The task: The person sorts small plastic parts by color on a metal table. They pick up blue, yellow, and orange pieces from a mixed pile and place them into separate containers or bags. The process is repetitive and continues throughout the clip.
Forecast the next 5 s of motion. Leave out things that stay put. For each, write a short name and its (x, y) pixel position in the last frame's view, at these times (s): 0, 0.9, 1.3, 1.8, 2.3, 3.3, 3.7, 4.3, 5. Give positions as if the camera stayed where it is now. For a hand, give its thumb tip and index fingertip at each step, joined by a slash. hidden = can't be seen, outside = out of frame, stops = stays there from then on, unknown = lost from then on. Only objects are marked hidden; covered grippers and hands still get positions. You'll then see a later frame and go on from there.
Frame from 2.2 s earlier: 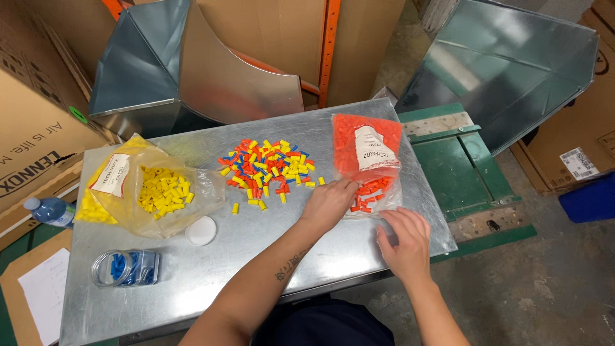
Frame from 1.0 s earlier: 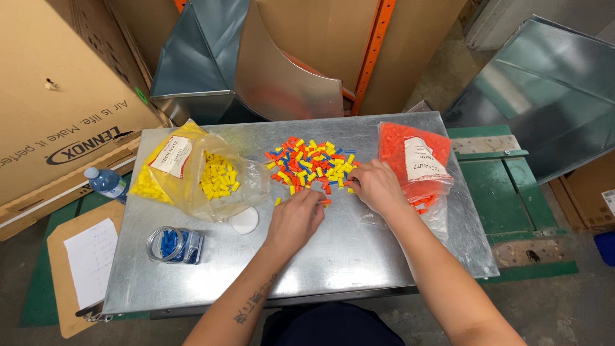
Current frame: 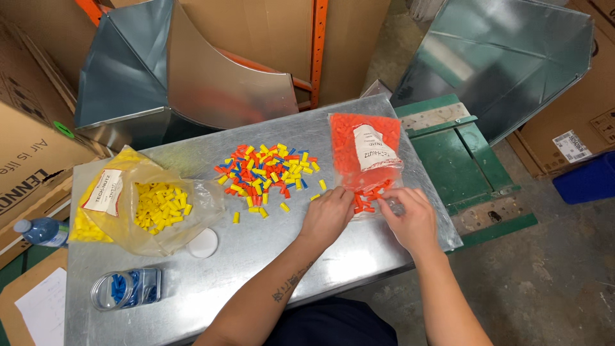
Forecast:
yellow wire connector: (315, 197) (316, 195) (313, 196) (320, 206) (256, 198) hidden hidden hidden hidden
left hand: (351, 207)/(348, 203) (287, 213)/(282, 201) (284, 212)/(282, 204) (270, 204)/(267, 200) (209, 219)/(211, 218) (195, 199)/(196, 194) (251, 208)/(254, 207) (225, 216)/(223, 207) (258, 219)/(257, 220)
right hand: (379, 201)/(382, 198) (321, 202)/(318, 192) (318, 202)/(317, 196) (324, 211)/(322, 205) (261, 200)/(257, 193) (309, 174)/(310, 168) (322, 184)/(323, 178) (269, 186)/(268, 179) (216, 195)/(209, 189)

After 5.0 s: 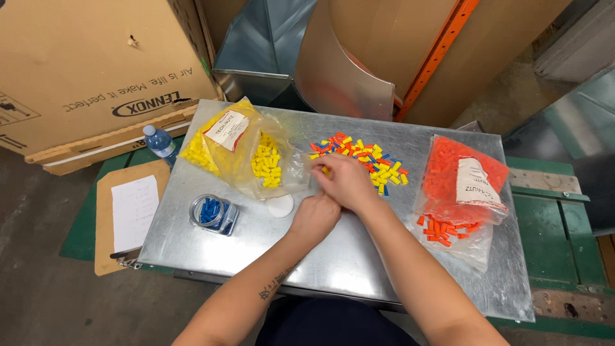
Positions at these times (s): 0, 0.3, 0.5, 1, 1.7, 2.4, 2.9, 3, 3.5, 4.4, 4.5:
yellow wire connector: hidden hidden hidden (384, 191) (286, 163) hidden hidden hidden hidden hidden hidden
yellow wire connector: hidden hidden hidden hidden hidden (366, 232) (366, 232) (366, 232) (366, 232) (326, 205) (319, 200)
left hand: (333, 210)/(332, 211) (328, 200)/(330, 191) (298, 171)/(298, 160) (332, 198)/(331, 184) (334, 216)/(330, 215) (294, 172)/(296, 165) (329, 177)/(332, 178) (327, 176)/(331, 178) (321, 193)/(322, 190) (342, 242)/(338, 231) (320, 210)/(318, 200)
right hand: (315, 174)/(312, 166) (380, 176)/(380, 170) (386, 192)/(387, 185) (382, 200)/(388, 189) (287, 172)/(289, 158) (375, 173)/(375, 167) (379, 184)/(378, 174) (379, 184)/(377, 175) (377, 185)/(377, 178) (314, 182)/(310, 174) (350, 175)/(347, 166)

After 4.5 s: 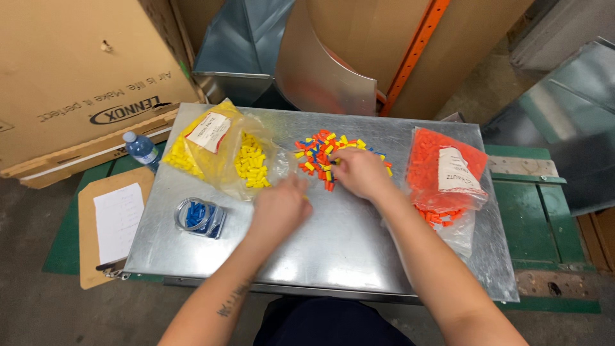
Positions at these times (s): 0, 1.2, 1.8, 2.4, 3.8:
yellow wire connector: hidden (383, 160) (337, 164) (257, 177) hidden
left hand: (306, 207)/(304, 197) (285, 162)/(284, 154) (326, 247)/(326, 241) (302, 265)/(302, 264) (319, 184)/(315, 177)
right hand: (334, 170)/(331, 162) (381, 176)/(384, 170) (340, 171)/(342, 163) (257, 183)/(253, 174) (371, 180)/(374, 171)

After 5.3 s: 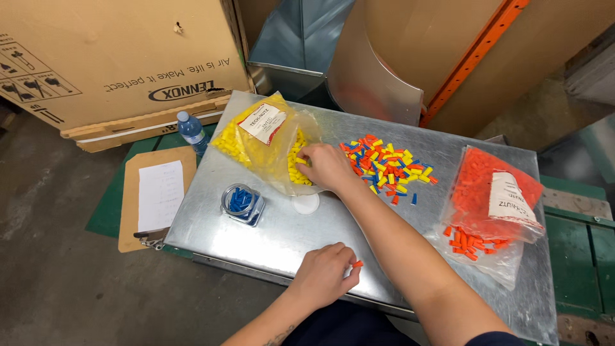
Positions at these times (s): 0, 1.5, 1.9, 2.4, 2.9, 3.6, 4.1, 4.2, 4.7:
orange wire connector: (357, 264) (482, 241) hidden hidden hidden hidden hidden hidden hidden
orange wire connector: hidden hidden (381, 205) (452, 244) (474, 245) hidden hidden hidden hidden
orange wire connector: hidden hidden hidden hidden hidden hidden (450, 257) (449, 259) (469, 246)
left hand: (356, 266)/(348, 265) (386, 214)/(382, 201) (382, 212)/(377, 210) (420, 237)/(415, 232) (409, 217)/(404, 214) (407, 207)/(407, 197) (395, 203)/(395, 200) (398, 210)/(395, 208) (417, 256)/(415, 256)
right hand: (294, 167)/(298, 159) (478, 249)/(485, 245) (454, 252)/(458, 243) (447, 252)/(453, 240) (463, 253)/(474, 240) (439, 264)/(444, 258) (447, 264)/(455, 257) (446, 265)/(454, 258) (464, 253)/(471, 244)

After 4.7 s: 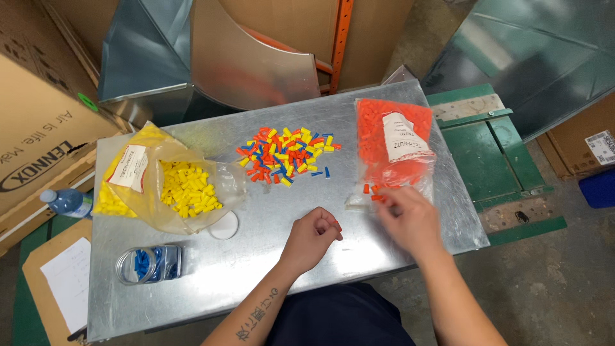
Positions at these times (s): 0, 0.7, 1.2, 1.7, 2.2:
orange wire connector: hidden hidden hidden (352, 218) (390, 191)
left hand: (336, 230)/(336, 230) (293, 193)/(287, 187) (280, 185)/(275, 187) (327, 214)/(330, 212) (269, 186)/(263, 175)
right hand: (376, 206)/(378, 195) (383, 204)/(388, 194) (379, 211)/(380, 201) (351, 222)/(351, 212) (388, 194)/(393, 185)

